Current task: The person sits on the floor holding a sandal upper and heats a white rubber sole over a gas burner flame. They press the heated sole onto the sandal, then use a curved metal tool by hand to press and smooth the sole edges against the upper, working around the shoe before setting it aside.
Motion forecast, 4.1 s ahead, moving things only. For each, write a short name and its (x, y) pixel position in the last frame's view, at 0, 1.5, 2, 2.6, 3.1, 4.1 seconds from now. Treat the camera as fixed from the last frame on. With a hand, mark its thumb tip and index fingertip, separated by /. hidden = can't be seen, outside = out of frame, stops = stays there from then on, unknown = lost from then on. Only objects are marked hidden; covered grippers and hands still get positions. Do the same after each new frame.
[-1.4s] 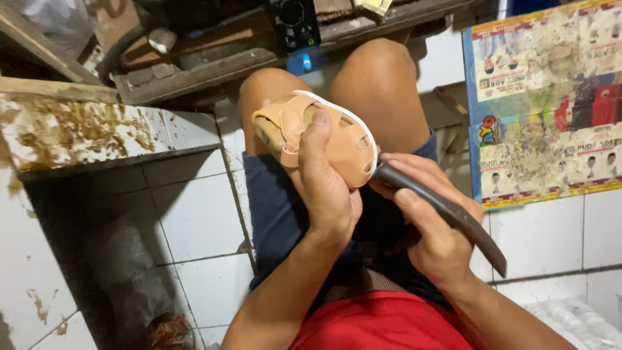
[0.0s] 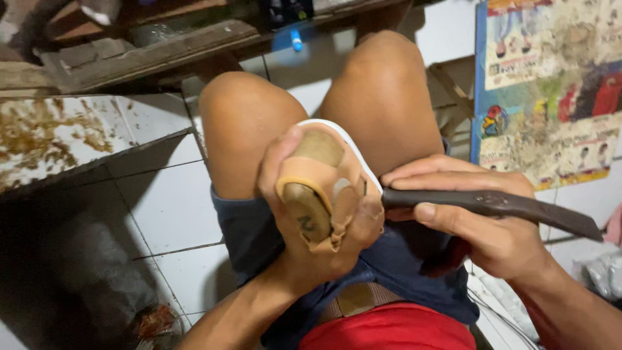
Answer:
tan sandal with white sole on a last: (326, 185) (344, 208) (348, 214) (395, 240) (425, 242) (428, 326)
dark curved metal cobbler's hammer: (481, 204) (499, 196) (494, 197) (515, 145) (525, 178) (525, 178)
left hand: (362, 203)/(284, 148) (356, 214)/(360, 166) (370, 228)/(369, 184) (438, 319)/(390, 171) (471, 314)/(428, 176) outside/(464, 295)
right hand: (419, 212)/(398, 188) (421, 223)/(397, 206) (425, 213)/(403, 192) (497, 138)/(502, 105) (458, 224)/(495, 158) outside/(428, 254)

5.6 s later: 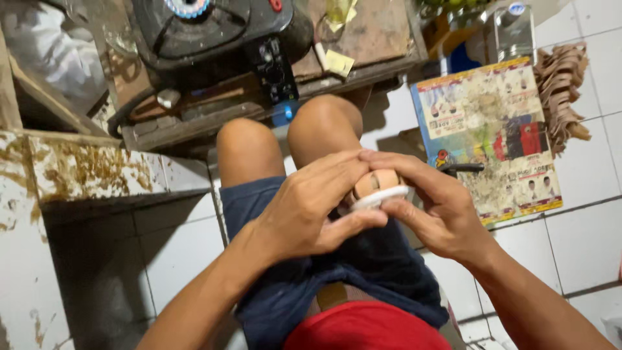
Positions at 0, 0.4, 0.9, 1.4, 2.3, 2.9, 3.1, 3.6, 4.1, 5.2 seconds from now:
tan sandal with white sole on a last: (377, 190) (325, 235) (310, 227) (317, 227) (347, 241) (339, 247) (343, 240) (352, 233) (348, 239) (359, 256)
left hand: (377, 229)/(367, 167) (304, 244)/(342, 215) (293, 226)/(282, 183) (327, 246)/(286, 191) (357, 246)/(314, 219) (347, 234)/(328, 218) (352, 238)/(313, 215) (356, 239)/(317, 215) (348, 233)/(317, 220) (338, 284)/(320, 238)
right hand: (388, 212)/(373, 170) (364, 213)/(335, 181) (361, 235)/(336, 207) (356, 248)/(342, 218) (372, 302)/(354, 244) (362, 309)/(341, 250) (369, 304)/(350, 252) (388, 293)/(363, 248) (379, 295)/(351, 246) (387, 298)/(382, 208)

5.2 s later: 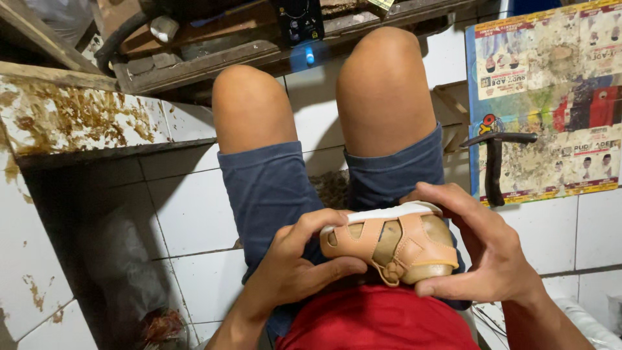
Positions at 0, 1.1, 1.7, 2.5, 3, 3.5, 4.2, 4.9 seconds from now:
tan sandal with white sole on a last: (391, 243) (391, 241) (386, 245) (382, 245) (375, 254) (376, 248) (377, 271) (534, 148)
left hand: (362, 272)/(345, 218) (360, 268)/(344, 229) (394, 309)/(370, 191) (392, 308)/(366, 197) (367, 310)/(362, 201) (404, 307)/(372, 206) (398, 309)/(389, 248) (329, 216)/(321, 150)
right hand: (418, 292)/(424, 188) (417, 282)/(415, 183) (392, 294)/(391, 186) (413, 295)/(390, 184) (409, 231)/(386, 206) (395, 318)/(391, 195) (383, 308)/(372, 218) (609, 160)/(578, 128)

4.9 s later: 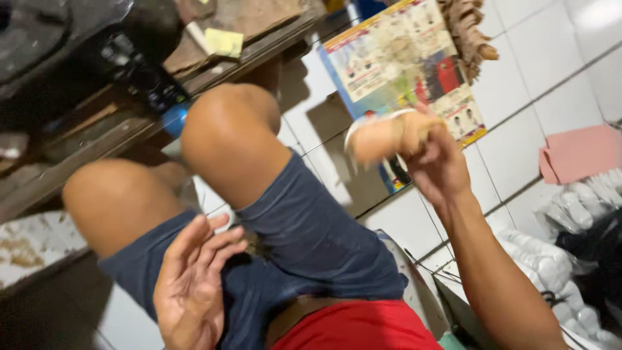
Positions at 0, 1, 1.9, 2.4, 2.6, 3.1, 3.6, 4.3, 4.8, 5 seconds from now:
tan sandal with white sole on a last: (391, 136) (437, 112) (378, 105) (306, 161) (297, 207) (288, 298) (298, 304) stops
left hand: (210, 282)/(196, 215) (213, 249)/(224, 217) (234, 233)/(238, 210) (300, 256)/(256, 206) (327, 267)/(252, 195) outside/(218, 247) (330, 349)/(251, 275) outside/(257, 259) outside/(273, 260) outside/(274, 253)
right hand: (437, 130)/(415, 108) (439, 106)/(434, 109) (408, 118)/(371, 117) (349, 174)/(303, 184) (329, 215)/(283, 217) (348, 266)/(335, 234) (321, 271)/(306, 258) (314, 271)/(299, 261) (313, 273)/(306, 262) (309, 267)/(308, 260)

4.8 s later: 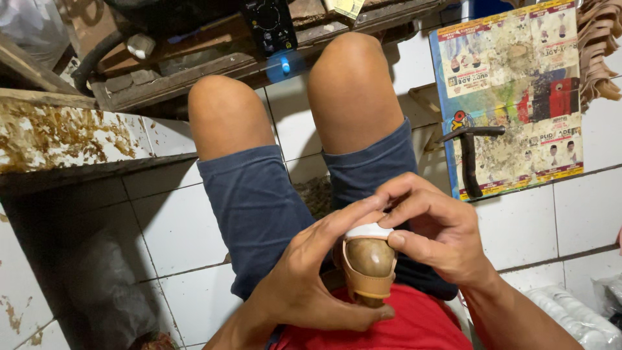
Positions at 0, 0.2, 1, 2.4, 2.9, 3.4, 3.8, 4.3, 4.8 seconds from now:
tan sandal with white sole on a last: (369, 261) (369, 260) (361, 247) outside outside outside outside hidden hidden
tan soleless sandal upper on a last: hidden hidden hidden outside outside outside hidden (318, 186) (353, 130)
tan soleless sandal upper on a last: hidden hidden hidden hidden hidden hidden outside (393, 106) (504, 88)
left hand: (388, 314)/(373, 206) (389, 312)/(373, 201) (345, 306)/(348, 206) outside outside outside outside (272, 210)/(312, 155) (347, 165)/(368, 104)
right hand: (391, 238)/(389, 225) (387, 232)/(387, 225) (380, 292)/(362, 212) unknown

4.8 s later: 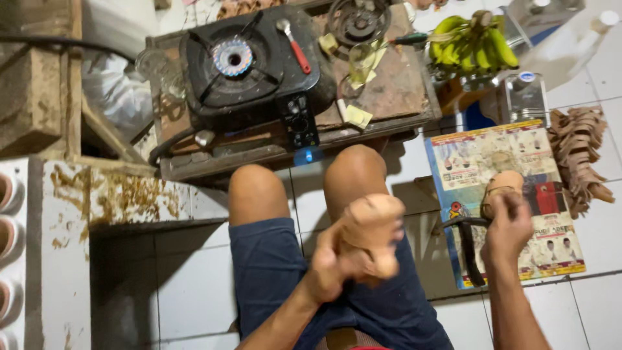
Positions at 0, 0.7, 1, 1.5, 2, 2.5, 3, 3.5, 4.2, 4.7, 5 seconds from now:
tan soleless sandal upper on a last: (370, 233) (421, 222) (335, 200) (375, 170) (359, 171) (340, 166) (337, 160) (305, 161) (308, 170) (313, 162) (287, 88)
white rubber sole: hidden (243, 218) (243, 218) (278, 232) (218, 218) (203, 103) (209, 40) (174, 50) (207, 36) (204, 46) (183, 49)
left hand: (365, 262)/(382, 213) (203, 222)/(204, 207) (225, 205)/(224, 200) (271, 218)/(257, 201) (204, 220)/(225, 206) (205, 120)/(207, 91) (221, 53)/(182, 25) (194, 51)/(170, 44) (224, 45)/(165, 12) (216, 70)/(182, 39) (193, 58)/(142, 23)
right hand: (498, 201)/(503, 193) (438, 214)/(397, 192) (334, 173)/(319, 178) (353, 126)/(340, 140) (365, 133)/(338, 144) (367, 133)/(327, 140) (359, 132)/(324, 138) (318, 134)/(293, 138) (322, 141)/(296, 151) (323, 131)/(297, 141) (286, 65)/(281, 74)

